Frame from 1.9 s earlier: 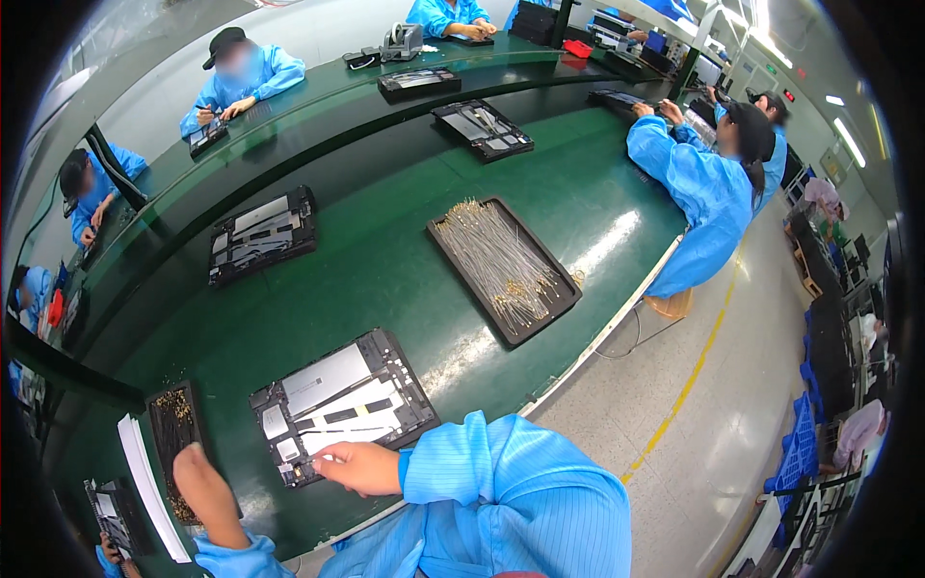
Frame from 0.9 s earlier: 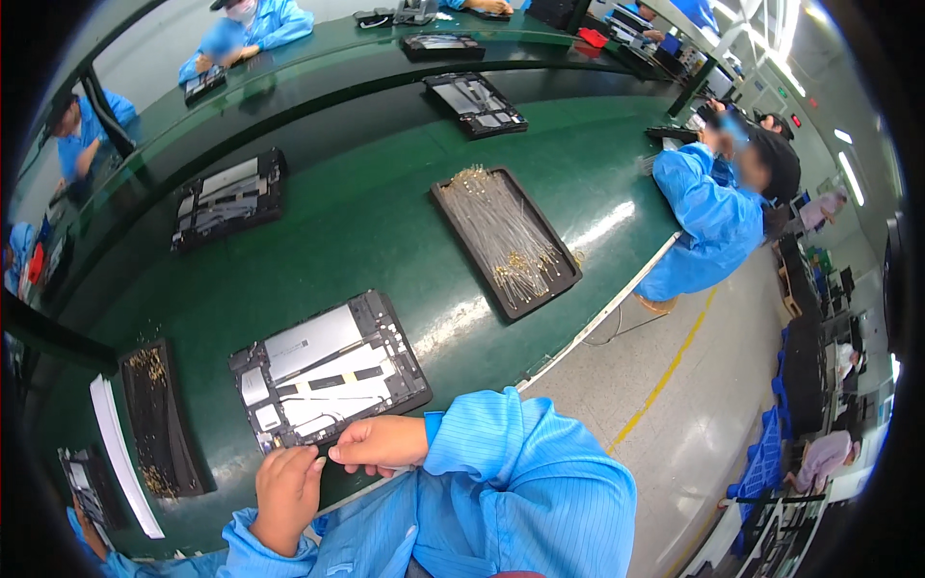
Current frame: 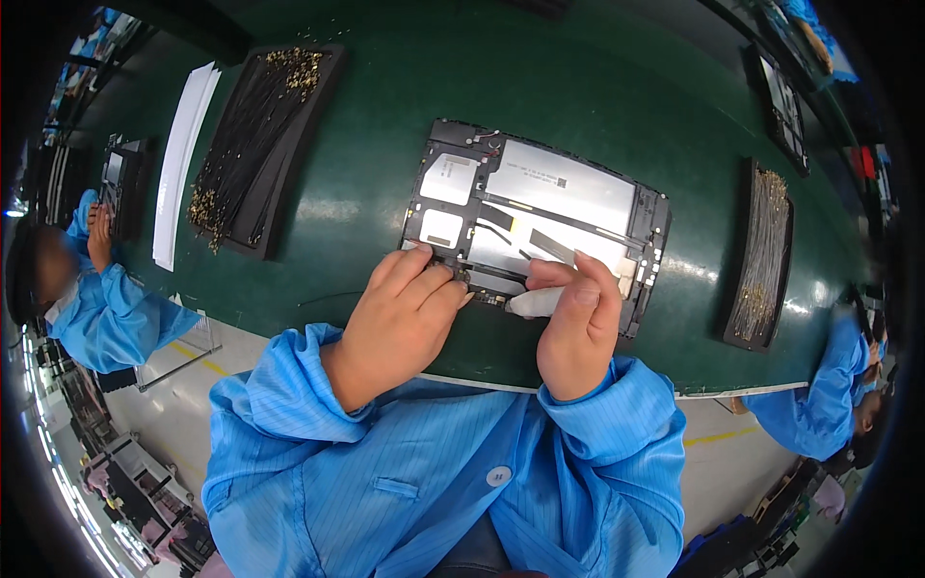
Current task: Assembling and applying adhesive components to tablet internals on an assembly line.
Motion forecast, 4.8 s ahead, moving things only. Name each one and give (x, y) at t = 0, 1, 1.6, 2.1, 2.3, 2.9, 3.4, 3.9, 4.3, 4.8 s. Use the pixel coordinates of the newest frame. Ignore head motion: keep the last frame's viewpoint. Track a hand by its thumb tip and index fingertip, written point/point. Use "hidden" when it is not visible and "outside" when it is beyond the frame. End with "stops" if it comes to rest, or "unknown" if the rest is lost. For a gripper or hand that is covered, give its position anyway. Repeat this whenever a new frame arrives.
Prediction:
white pen-shaped pressing tool: (538, 301) (498, 331) (525, 279) (512, 284) (477, 235) hidden hidden (801, 395) (582, 417) (613, 357)
thin black antenna cable: (330, 298) (325, 302) (390, 256) (462, 315) (456, 292) (435, 263) (415, 254) (461, 180) stops
thin gray antenna cable: hidden hidden hidden hidden hidden hidden hidden (705, 416) (502, 304) (474, 250)
left hand: (454, 306)/(463, 287) (453, 310)/(462, 289) (376, 239)/(374, 230) (450, 301)/(455, 313) (447, 295)/(449, 308) (395, 266)/(424, 293) (379, 264)/(425, 292) (462, 369)/(475, 344) (530, 371)/(553, 353) (533, 320)/(548, 306)
right hand: (575, 287)/(569, 254) (463, 315)/(469, 295) (562, 246)/(546, 220) (538, 244)/(530, 214) (469, 246)/(472, 212) (504, 224)/(496, 218) (734, 310)/(737, 309) (777, 380)/(775, 369) (560, 373)/(539, 377) (643, 322)/(630, 294)

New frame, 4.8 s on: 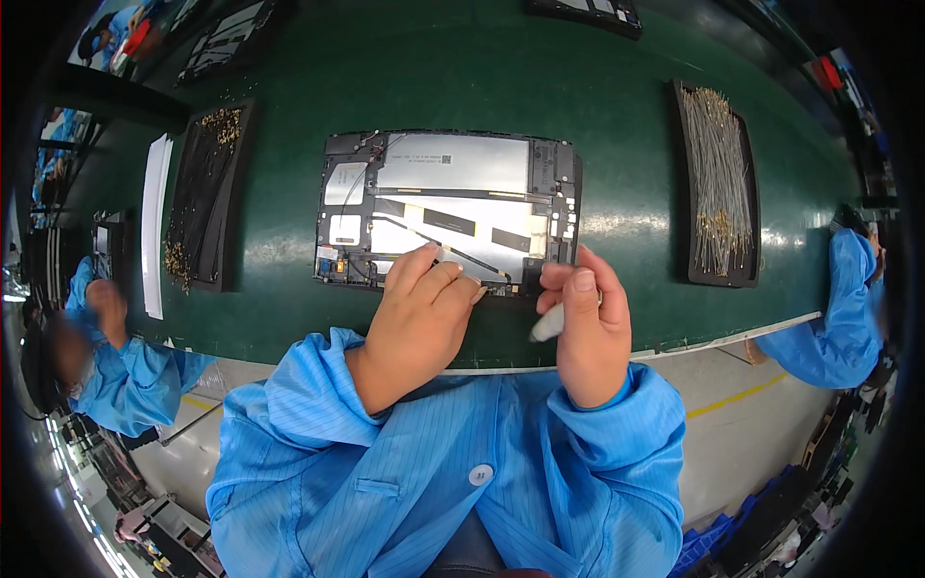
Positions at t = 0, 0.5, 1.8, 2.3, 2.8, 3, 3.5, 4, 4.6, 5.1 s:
open tablet chassis: (448, 212) (448, 212) (440, 166) (309, 45) (263, 37) stops
open tablet chassis: (585, 12) (585, 12) (585, 12) (585, 12) outside outside (511, 151) (502, 207) (479, 197) (462, 192)
white pen-shaped pressing tool: (551, 322) (527, 289) (527, 288) hidden hidden hidden hidden hidden (578, 322) (485, 342)
left hand: (466, 302)/(475, 284) (468, 302)/(476, 283) (323, 161)/(360, 150) (296, 43)/(310, 41) (430, 18)/outside (405, 5)/outside (321, 86)/(350, 91) (214, 172)/(211, 174) (309, 228)/(305, 218) (376, 305)/(371, 287)
right hand: (571, 276)/(559, 253) (555, 285)/(561, 252) (516, 204)/(503, 239) (613, 311)/(626, 303) (602, 313)/(615, 299) (596, 317)/(610, 302) (600, 307)/(613, 296) (609, 298)/(620, 293) (582, 252)/(581, 232) (443, 288)/(436, 295)

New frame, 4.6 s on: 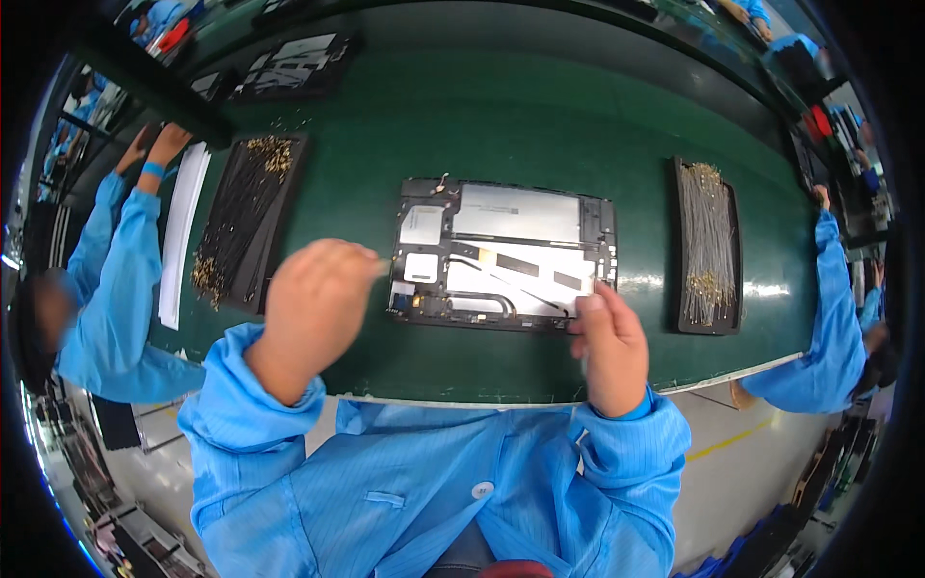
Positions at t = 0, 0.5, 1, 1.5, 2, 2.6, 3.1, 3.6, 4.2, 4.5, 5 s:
white pen-shaped pressing tool: (585, 361) (511, 377) (514, 337) (488, 310) (504, 290) (519, 270) (515, 277) (496, 300) hidden hidden hidden
thin black antenna cable: hidden (446, 327) (334, 317) (334, 315) (333, 312) hidden hidden (456, 335) hidden hidden hidden
left hand: (363, 270)/(361, 260) (417, 343)/(419, 326) (441, 329)/(443, 316) (440, 333)/(443, 316) (436, 338)/(439, 317) (379, 276)/(409, 283) (409, 333)/(422, 320) (439, 351)/(444, 340) (435, 335)/(445, 329) (459, 322)/(469, 337) (440, 300)/(459, 324)
right hand: (591, 303)/(588, 287) (479, 330)/(468, 337) (519, 280)/(508, 271) (515, 299)/(520, 270) (435, 319)/(442, 312) (541, 223)/(532, 212) (542, 238)/(531, 220) (510, 247)/(499, 235) (447, 265)/(449, 250) (449, 272)/(452, 263) (690, 224)/(694, 221)

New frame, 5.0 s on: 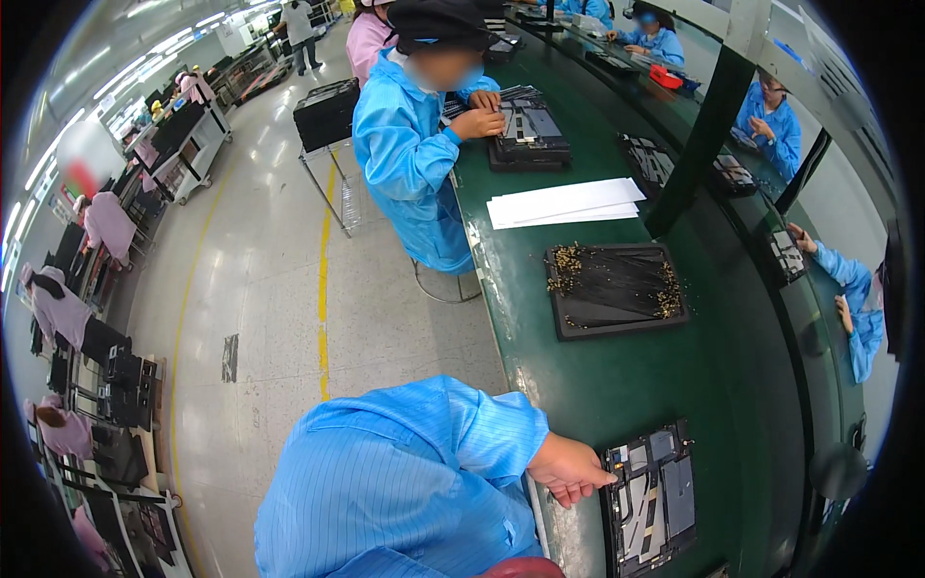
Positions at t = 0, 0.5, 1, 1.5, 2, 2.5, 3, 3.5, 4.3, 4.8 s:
open tablet chassis: (650, 501) (650, 501) (650, 501) (650, 501) (650, 501) (650, 501) (650, 501) (650, 501) (649, 500) (678, 487)
white pen-shaped pressing tool: hidden hidden hidden (577, 573) (624, 572) (631, 564) outside outside outside outside
thin gray antenna cable: hidden hidden hidden hidden hidden (620, 474) (636, 449) (745, 345) stops
left hand: (616, 478)/(593, 493) (613, 485)/(592, 498) (606, 545)/(638, 529) (582, 537)/(596, 537) (601, 535)/(615, 535) (600, 535)/(616, 535) (606, 532)/(618, 533) (606, 427)/(616, 403) (589, 454)/(605, 434) (640, 440)/(641, 432)
right hand: outside outside (651, 565)/(634, 562) (607, 552)/(593, 552) outside (639, 577)/(651, 572) (637, 540)/(639, 543) outside outside (663, 571)/(646, 565)

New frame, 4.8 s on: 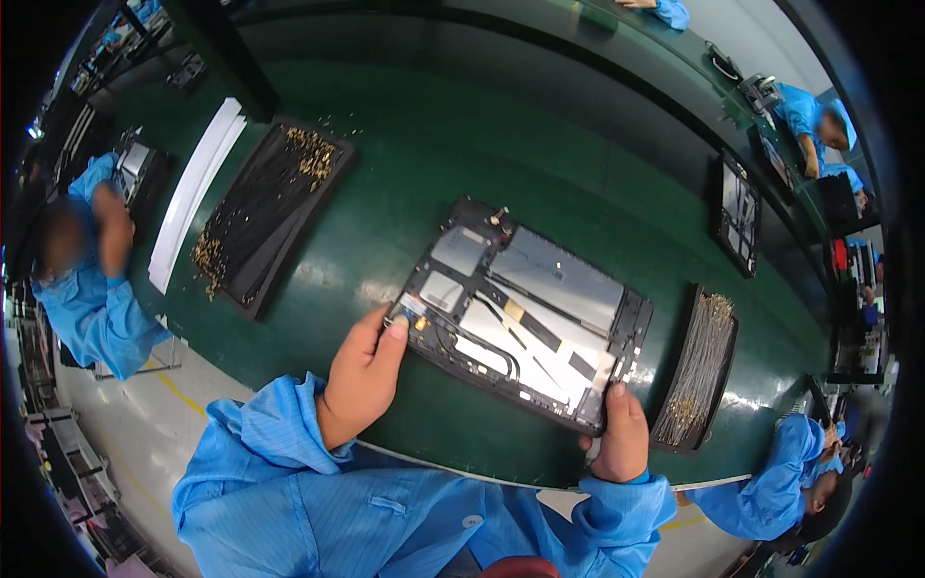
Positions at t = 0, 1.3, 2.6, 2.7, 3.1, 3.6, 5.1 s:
open tablet chassis: (520, 315) (516, 116) (506, 83) stops
open tablet chassis: (737, 211) (737, 211) (715, 193) (683, 197) (552, 247) (478, 347) (497, 322)
white pen-shaped pressing tool: (594, 449) hidden (690, 238) (660, 238) (491, 373) hidden (432, 445)
left hand: (405, 328)/(411, 308) (448, 134)/(435, 143) (479, 129)/(461, 123) (483, 131)/(464, 137) (517, 253)/(525, 243) (421, 245)/(424, 251) (273, 200)/(269, 199)
right hand: (620, 386)/(596, 391) (625, 174)/(626, 184) (714, 214)/(697, 214) (682, 206)/(669, 211) (518, 309)/(480, 323) (368, 448)/(369, 437) (388, 412)/(381, 414)

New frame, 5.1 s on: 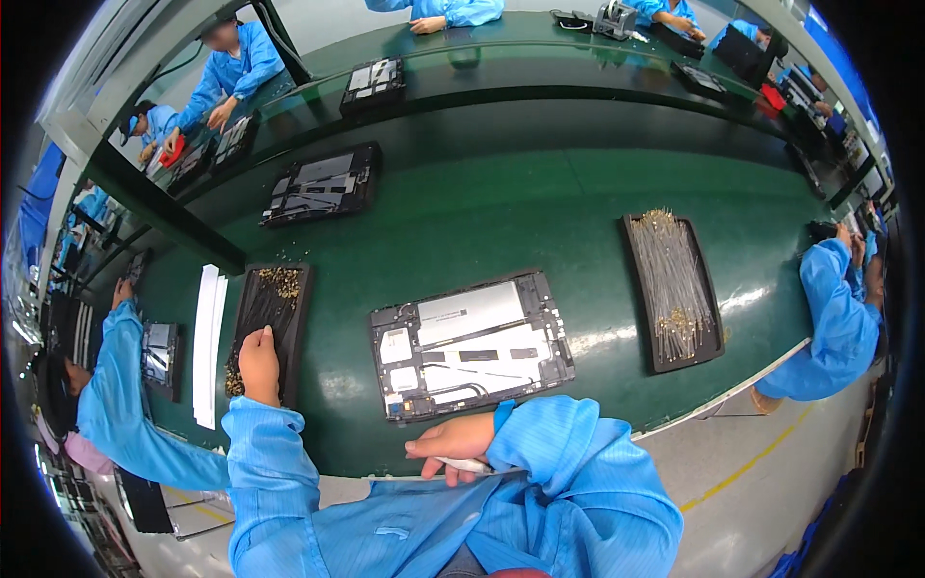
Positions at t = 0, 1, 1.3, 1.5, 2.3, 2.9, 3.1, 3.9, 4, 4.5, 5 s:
white pen-shaped pressing tool: (462, 464) (441, 418) (455, 431) (467, 441) (505, 473) (494, 402) (470, 401) (467, 387) (467, 385) (466, 378) (471, 379)
thin black antenna cable: hidden hidden (418, 411) (434, 427) (356, 450) (351, 439) (350, 440) (346, 441) (352, 437) (393, 412) (453, 426)
left hand: (268, 331)/(266, 332) (304, 354)/(300, 355) (390, 423)/(390, 410) (401, 433)/(402, 419) (452, 466)/(455, 452) (439, 421)/(436, 410) (438, 422)/(435, 411) (430, 426)/(429, 411) (438, 421)/(436, 407) (381, 409)/(395, 412) (443, 448)/(447, 434)
right hand: (407, 446)/(414, 458) (419, 424)/(417, 414) (440, 423)/(434, 409) (461, 431)/(458, 431) (470, 459)/(476, 468) (501, 362)/(499, 343) (490, 382)/(487, 354) (422, 414)/(419, 399) (434, 401)/(437, 384) (470, 333)/(465, 326) (478, 337)/(470, 328)

